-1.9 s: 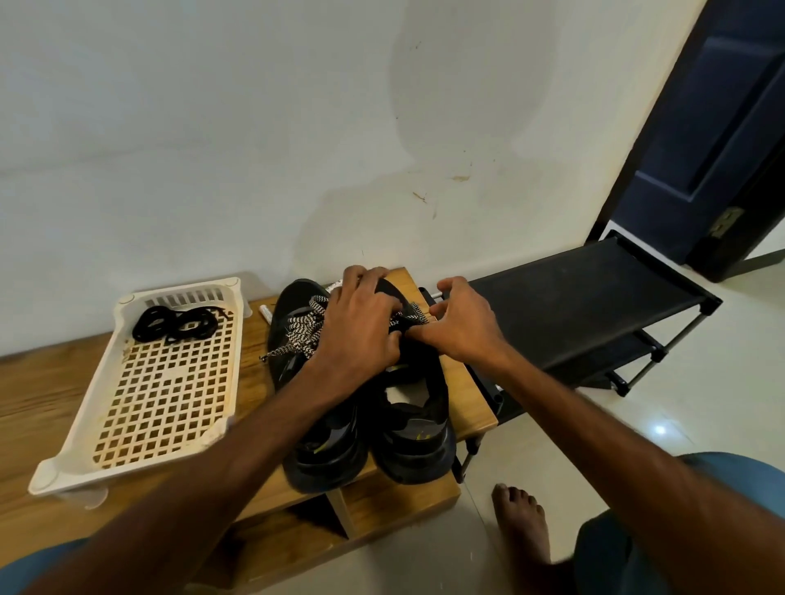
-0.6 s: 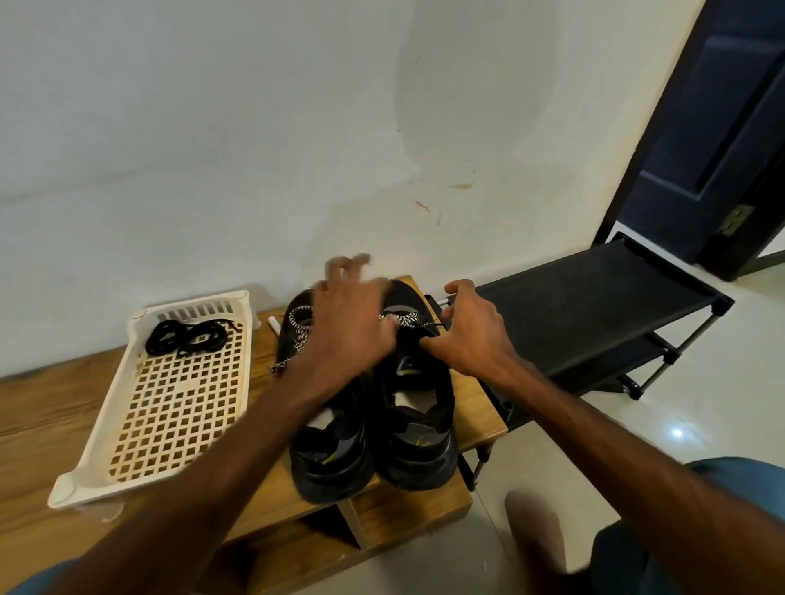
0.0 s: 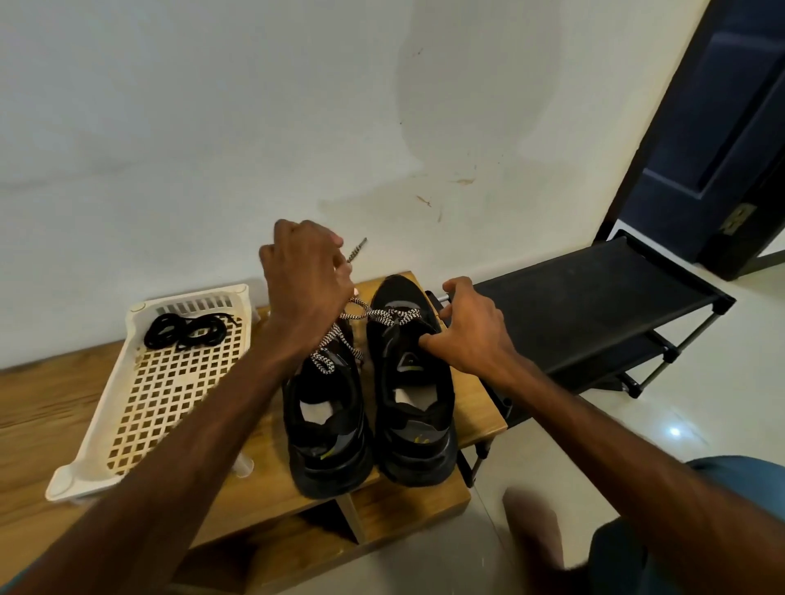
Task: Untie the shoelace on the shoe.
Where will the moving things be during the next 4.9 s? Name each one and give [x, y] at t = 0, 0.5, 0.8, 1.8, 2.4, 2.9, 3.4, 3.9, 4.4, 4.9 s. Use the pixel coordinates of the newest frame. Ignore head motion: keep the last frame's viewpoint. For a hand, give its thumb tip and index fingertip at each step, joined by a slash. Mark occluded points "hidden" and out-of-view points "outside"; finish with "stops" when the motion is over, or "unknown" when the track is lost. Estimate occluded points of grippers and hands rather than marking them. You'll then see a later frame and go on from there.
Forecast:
black-and-white striped shoelace: [378, 314] [389, 312] [388, 316] [413, 308] [392, 313] [381, 309] [426, 306] [404, 312] [403, 314] [420, 314]
left hand: [343, 264]/[340, 261] [391, 338]/[386, 331] [389, 333]/[384, 327] [379, 318]/[378, 334] [379, 320]/[378, 336] [380, 319]/[382, 336] [373, 318]/[364, 346] [396, 328]/[400, 297] [375, 291]/[364, 266] [402, 316]/[401, 300]
right hand: [418, 340]/[446, 287] [402, 312]/[402, 306] [403, 325]/[408, 327] [449, 270]/[454, 264] [403, 301]/[399, 300] [395, 335]/[391, 321] [495, 221]/[489, 218] [413, 349]/[412, 313] [424, 341]/[428, 298] [426, 344]/[431, 298]

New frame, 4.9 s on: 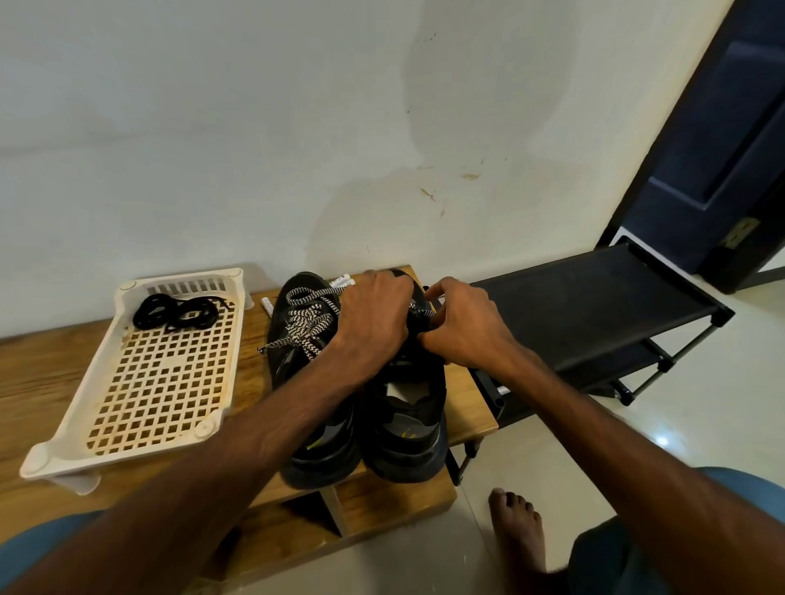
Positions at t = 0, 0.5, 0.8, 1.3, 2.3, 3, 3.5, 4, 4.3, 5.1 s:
black-and-white striped shoelace: [417, 308] [404, 302] [402, 302] [403, 302] [418, 311] [414, 305] [417, 307] [372, 299] [383, 298] [395, 294]
left hand: [398, 309]/[398, 293] [382, 288]/[388, 297] [412, 306]/[409, 281] [384, 270]/[388, 271] [410, 325]/[406, 314] [416, 311]/[417, 286] [404, 303]/[399, 286] [351, 251]/[343, 253] [364, 265]/[360, 266] [387, 320]/[389, 311]
right hand: [421, 339]/[429, 293] [428, 337]/[431, 299] [422, 337]/[430, 298] [425, 339]/[429, 303] [420, 339]/[430, 298] [425, 330]/[431, 310] [423, 330]/[430, 312] [426, 332]/[428, 322] [399, 311]/[411, 301] [420, 306]/[425, 319]

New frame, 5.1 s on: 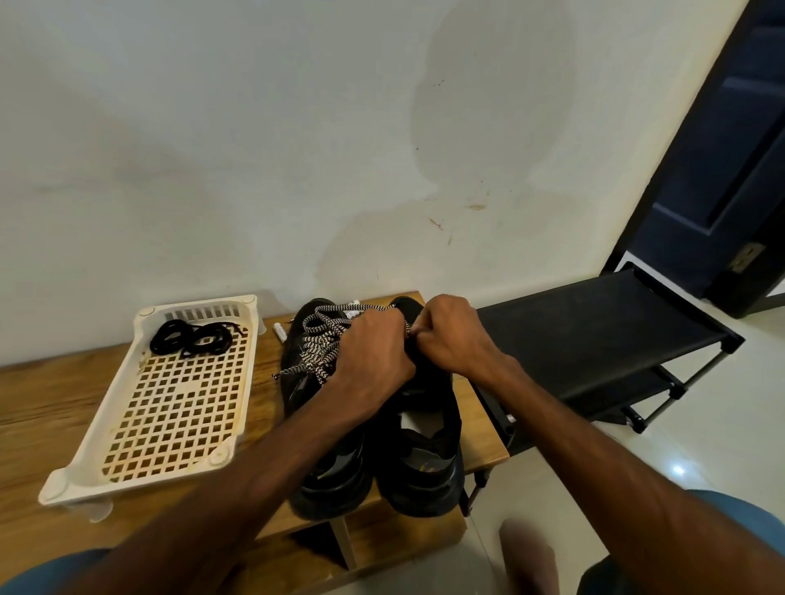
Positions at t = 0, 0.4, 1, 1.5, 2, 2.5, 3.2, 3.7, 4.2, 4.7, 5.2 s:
black-and-white striped shoelace: [405, 321] [409, 323] [346, 313] [425, 290] [446, 276] [478, 233] [411, 336] [382, 335] [428, 340] [400, 336] [453, 309]
left hand: [397, 348]/[399, 338] [395, 344]/[393, 337] [391, 354]/[388, 346] [395, 358]/[392, 340] [395, 359]/[394, 341] [398, 355]/[395, 330] [380, 350]/[374, 344] [382, 355]/[368, 322] [383, 350]/[367, 312] [383, 352]/[364, 353] [372, 365]/[364, 345]
right hand: [430, 333]/[434, 346] [422, 318]/[430, 313] [411, 330]/[413, 335] [443, 262]/[440, 263] [483, 228]/[484, 230] [556, 146]/[548, 150] [437, 323]/[427, 298] [400, 337]/[399, 335] [450, 289]/[449, 281] [417, 329]/[412, 333] [469, 247]/[457, 248]

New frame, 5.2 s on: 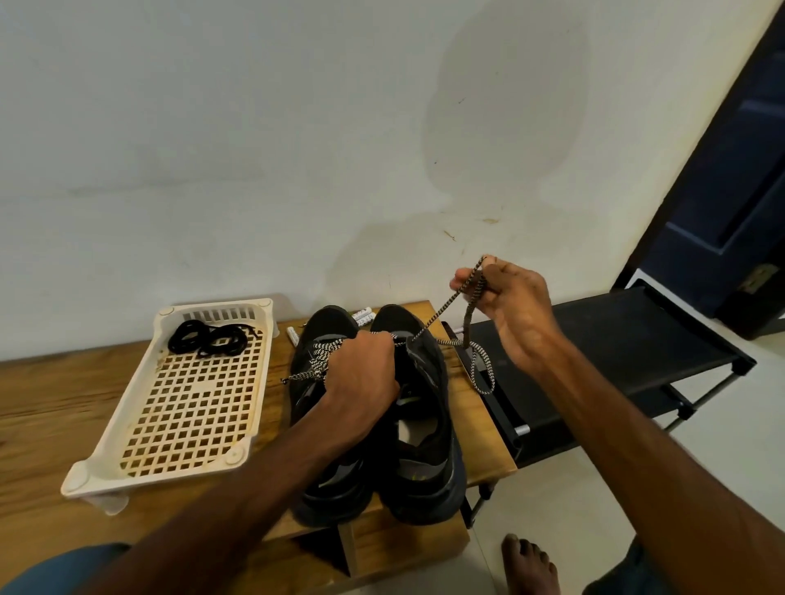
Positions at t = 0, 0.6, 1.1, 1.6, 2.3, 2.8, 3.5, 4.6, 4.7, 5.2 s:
black sneaker: [416, 415] [417, 416] [416, 414] [417, 418] [417, 418] [417, 418] [417, 418] [441, 430] [441, 429] [422, 385]
black sneaker: [329, 417] [329, 417] [329, 417] [329, 417] [329, 417] [329, 417] [329, 417] [329, 417] [329, 417] [342, 430]
black-and-white striped shoelace: [466, 321] [405, 340] [506, 287] [486, 279] [395, 254] [405, 252] [353, 300] [339, 326] stops
black-and-white striped shoelace: [318, 361] [318, 361] [318, 361] [318, 361] [318, 361] [318, 361] [318, 361] [346, 381] [343, 383] [337, 383]
left hand: [384, 373]/[376, 353] [383, 369]/[375, 352] [381, 368]/[375, 350] [499, 369]/[491, 365] [294, 221]/[297, 223] [412, 311]/[413, 321] [343, 291]/[347, 271] [352, 358]/[344, 358] [350, 361]/[339, 361] [344, 353]/[332, 354]
right hand: [484, 261]/[473, 261] [419, 336]/[418, 339] [514, 239]/[505, 240] [469, 225]/[463, 221] [423, 270]/[412, 295] [415, 219]/[398, 222] [378, 291]/[390, 297] [399, 386]/[427, 365] [400, 384]/[428, 377] [390, 345]/[413, 334]

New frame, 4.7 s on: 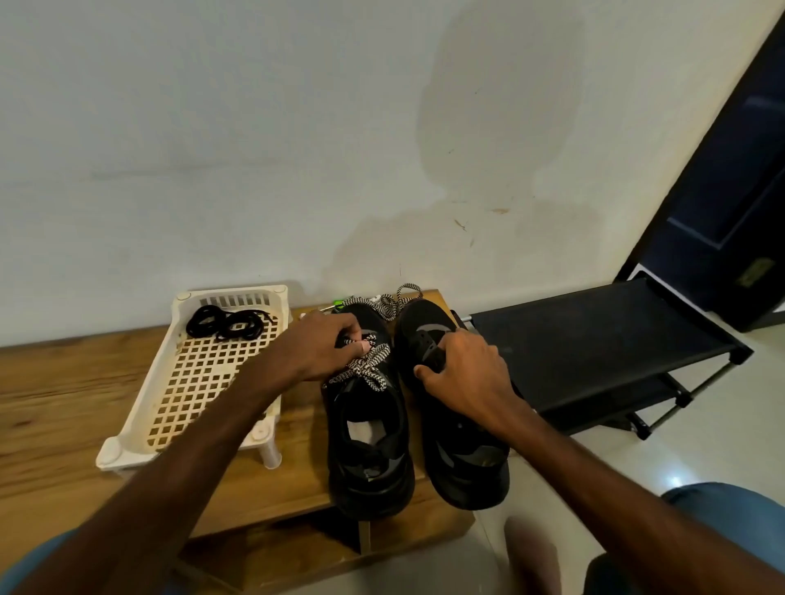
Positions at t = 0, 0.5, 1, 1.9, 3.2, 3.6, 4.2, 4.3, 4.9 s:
black sneaker: [456, 409] [438, 368] [439, 378] [440, 361] stops
black sneaker: [367, 412] [367, 406] [360, 396] [369, 398] stops
black-and-white striped shoelace: [368, 362] [362, 361] [356, 349] [366, 350] [357, 321] [359, 334] [371, 331] [370, 328] [377, 347]
left hand: [367, 345]/[356, 345] [362, 336]/[351, 337] [357, 327]/[345, 336] [343, 361]/[356, 347] [308, 257]/[319, 261] [323, 298]/[321, 295] [361, 334]/[378, 338] [351, 332]/[372, 333] [369, 363]/[374, 342]
right hand: [415, 366]/[441, 361] [406, 329]/[427, 320] [402, 338]/[425, 331] [395, 341]/[399, 327] [364, 369]/[364, 334] [356, 352]/[367, 344] [367, 330]/[368, 326] [371, 310]/[371, 310] [395, 328]/[398, 303]

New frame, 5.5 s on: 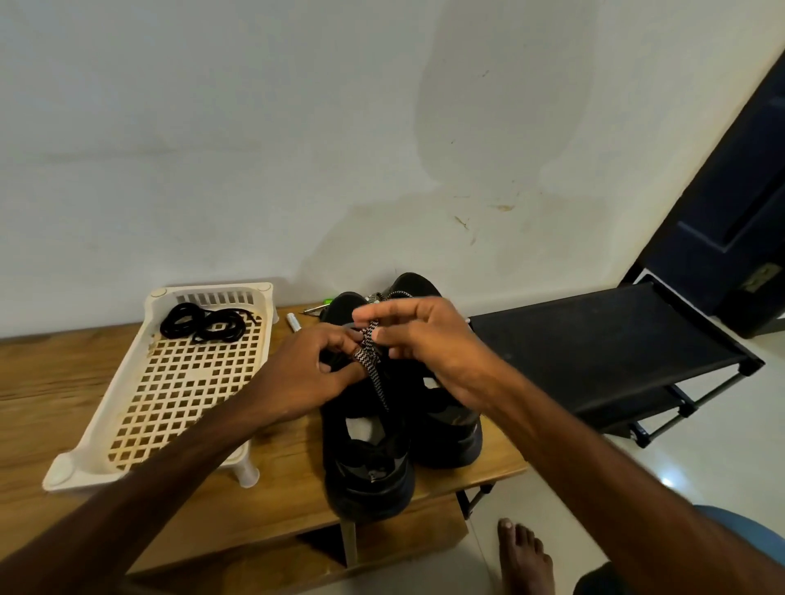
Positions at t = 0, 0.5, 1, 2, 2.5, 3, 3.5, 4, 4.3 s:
black-and-white striped shoelace: [368, 351] [354, 335] [363, 348] [363, 348] [364, 338] [356, 349] [356, 349] [345, 352] [346, 345]
left hand: [366, 365]/[369, 356] [332, 279]/[354, 309] [335, 349]/[305, 353] [343, 330]/[354, 329] [373, 367]/[379, 354] [325, 305]/[318, 278] [348, 325]/[347, 320] [349, 365]/[350, 338] [343, 380]/[342, 351]
right hand: [376, 339]/[357, 315] [373, 354]/[370, 337] [412, 250]/[408, 248] [386, 369]/[390, 341] [387, 370]/[393, 330] [383, 372]/[390, 328] [386, 373]/[392, 330] [361, 357]/[354, 332] [369, 347]/[365, 346]

